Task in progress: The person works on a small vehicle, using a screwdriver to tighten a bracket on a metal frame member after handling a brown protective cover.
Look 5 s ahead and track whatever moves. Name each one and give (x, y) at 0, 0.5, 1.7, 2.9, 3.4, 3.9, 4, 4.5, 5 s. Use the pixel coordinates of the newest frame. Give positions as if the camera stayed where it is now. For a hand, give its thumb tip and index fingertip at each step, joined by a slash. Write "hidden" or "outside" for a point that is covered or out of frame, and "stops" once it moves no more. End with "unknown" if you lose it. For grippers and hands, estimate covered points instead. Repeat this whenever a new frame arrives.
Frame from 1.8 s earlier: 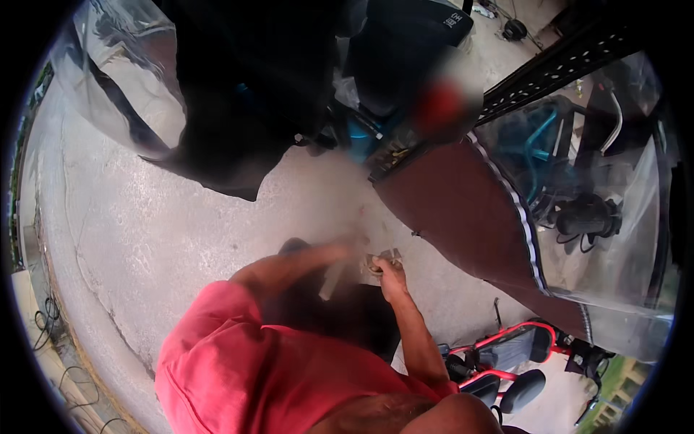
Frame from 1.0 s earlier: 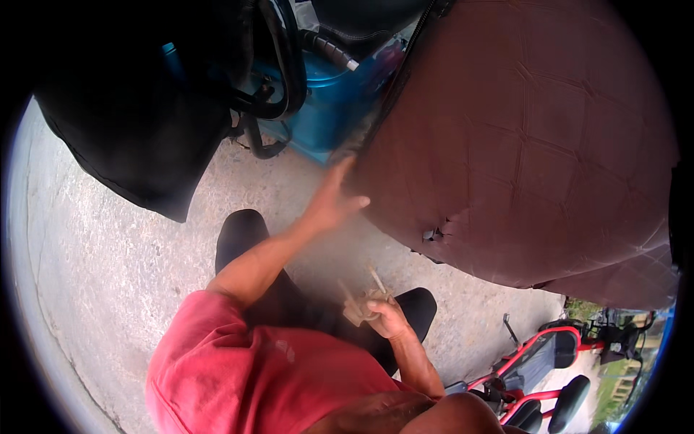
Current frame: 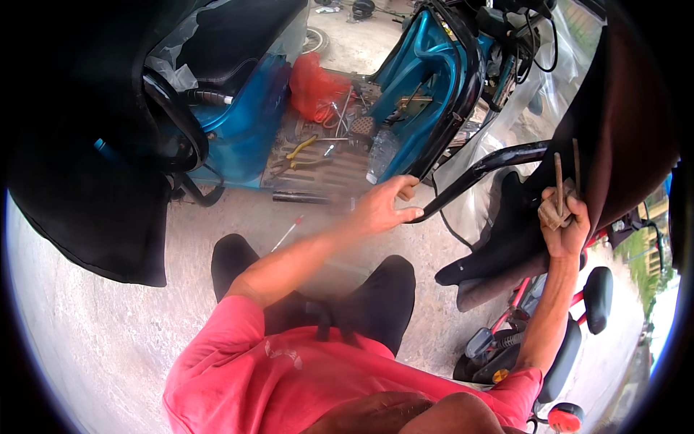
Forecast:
rusty metal bracket with long bolts: (560, 202) (562, 225) (498, 159) (461, 143) (460, 143) (463, 143) (464, 143) (463, 146) (449, 151)
brown quilted protective cover: (618, 141) (623, 158) (561, 128) (519, 129) (527, 120) (537, 114) (538, 113) (542, 108) (536, 106)
left hand: (418, 217)/(414, 179) (454, 194)/(428, 133) (457, 194)/(422, 130) (460, 197)/(425, 133) (451, 194)/(424, 135) (434, 183)/(416, 149) (433, 182)/(415, 150) (428, 182)/(415, 155) (443, 171)/(448, 139)
right hand: (574, 199)/(561, 188) (575, 222)/(560, 207) (517, 166)/(516, 134) (496, 156)/(492, 123) (501, 157)/(492, 124) (502, 158)/(491, 124) (502, 159)/(490, 125) (503, 163)/(488, 128) (499, 168)/(481, 133)

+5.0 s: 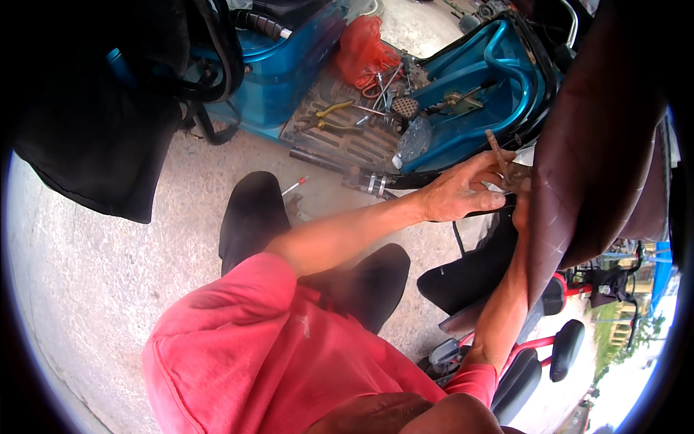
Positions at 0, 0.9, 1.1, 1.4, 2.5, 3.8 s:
rusty metal bracket with long bolts: (512, 177) (368, 175) (320, 198) (323, 242) hidden hidden
brown quilted protective cover: (591, 163) (655, 184) (665, 178) (649, 202) (615, 283) (596, 285)
left hand: (501, 195)/(511, 162) (368, 160)/(373, 162) (335, 196)/(336, 199) (325, 229)/(321, 234) (327, 244)/(320, 243) (327, 247)/(321, 245)
right hand: (557, 216)/(545, 172) (657, 217)/(631, 182) unknown

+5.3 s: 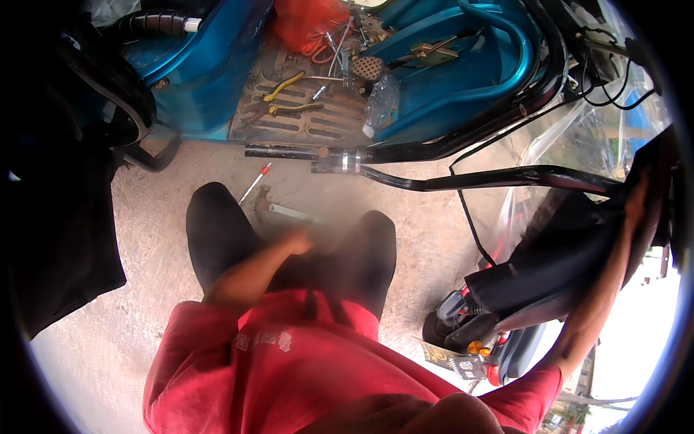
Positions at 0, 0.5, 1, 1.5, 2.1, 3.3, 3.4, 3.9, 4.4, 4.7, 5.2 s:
brown quilted protective cover: (607, 244) (622, 243) (636, 233) (641, 233) (647, 201) (655, 189) (648, 179) (650, 199) (629, 256) (571, 264) (538, 263)
left hand: (318, 246)/(305, 239) (321, 243)/(311, 239) (332, 243)/(323, 240) (332, 242)/(325, 237) (332, 239)/(324, 236) (494, 181)/(497, 114) (504, 178)/(509, 106) (524, 177)/(543, 119) (519, 172)/(527, 138) (515, 168)/(517, 141) (517, 165)/(508, 128)
right hand: (648, 176)/(651, 167) (647, 171)/(651, 163) (647, 170)/(652, 162) (646, 169)/(651, 164) (642, 169)/(648, 163) (639, 162)/(646, 153) (632, 154)/(639, 145) (627, 182)/(628, 171) (615, 240)/(608, 245) (609, 215)/(604, 224) (607, 198)/(604, 199)

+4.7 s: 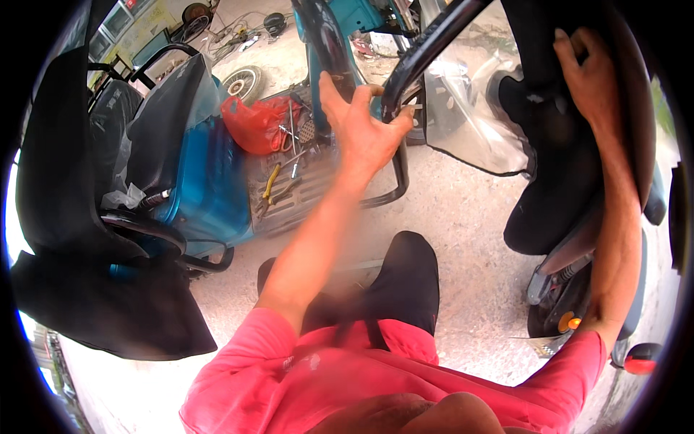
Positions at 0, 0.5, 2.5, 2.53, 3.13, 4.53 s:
brown quilted protective cover: (586, 141) (585, 176) (322, 42) (320, 41) outside (284, 142)
left hand: (407, 112)/(381, 92) (399, 109)/(368, 91) (417, 142)/(394, 118) (418, 142)/(395, 119) (418, 117)/(383, 96) (413, 138)/(340, 90)
right hand: (557, 36)/(572, 53) (524, 21)/(534, 28) (407, 234)/(408, 226) (409, 234)/(409, 223) (504, 114)/(478, 102) (380, 85)/(371, 47)

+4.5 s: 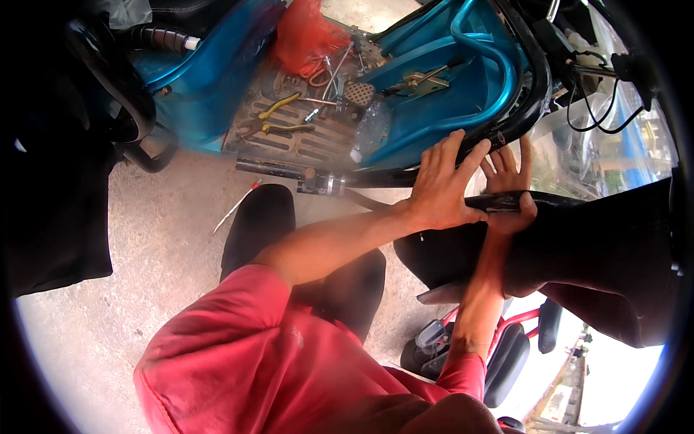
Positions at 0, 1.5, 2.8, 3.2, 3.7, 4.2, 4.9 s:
left hand: (478, 215)/(485, 142) (480, 219)/(486, 148) (345, 203)/(345, 210) (344, 194)/(347, 200) (353, 199)/(355, 208) (365, 210)/(363, 213) (366, 211)/(365, 212)
right hand: (528, 198)/(522, 136) (530, 199)/(522, 139) (526, 188)/(516, 201) (527, 186)/(516, 200) (526, 188)/(516, 198) (516, 192)/(503, 198) (507, 195)/(494, 199)

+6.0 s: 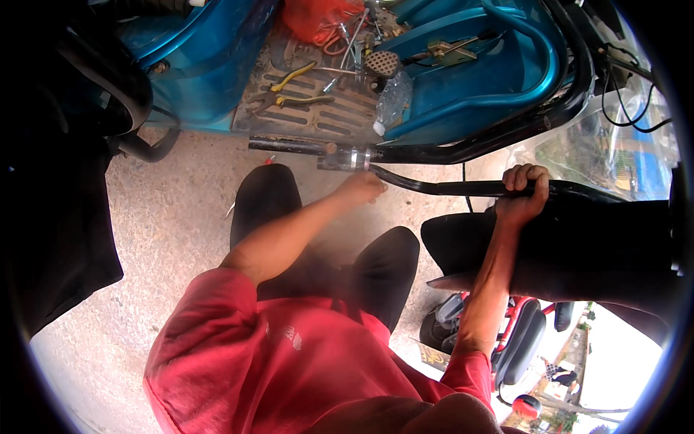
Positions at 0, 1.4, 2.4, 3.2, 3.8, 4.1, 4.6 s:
left hand: (385, 187)/(380, 192) (385, 151)/(385, 145) (443, 170)/(443, 140) (442, 170)/(443, 140) (377, 139)/(376, 127) (340, 174)/(340, 169) (318, 237)/(311, 231)

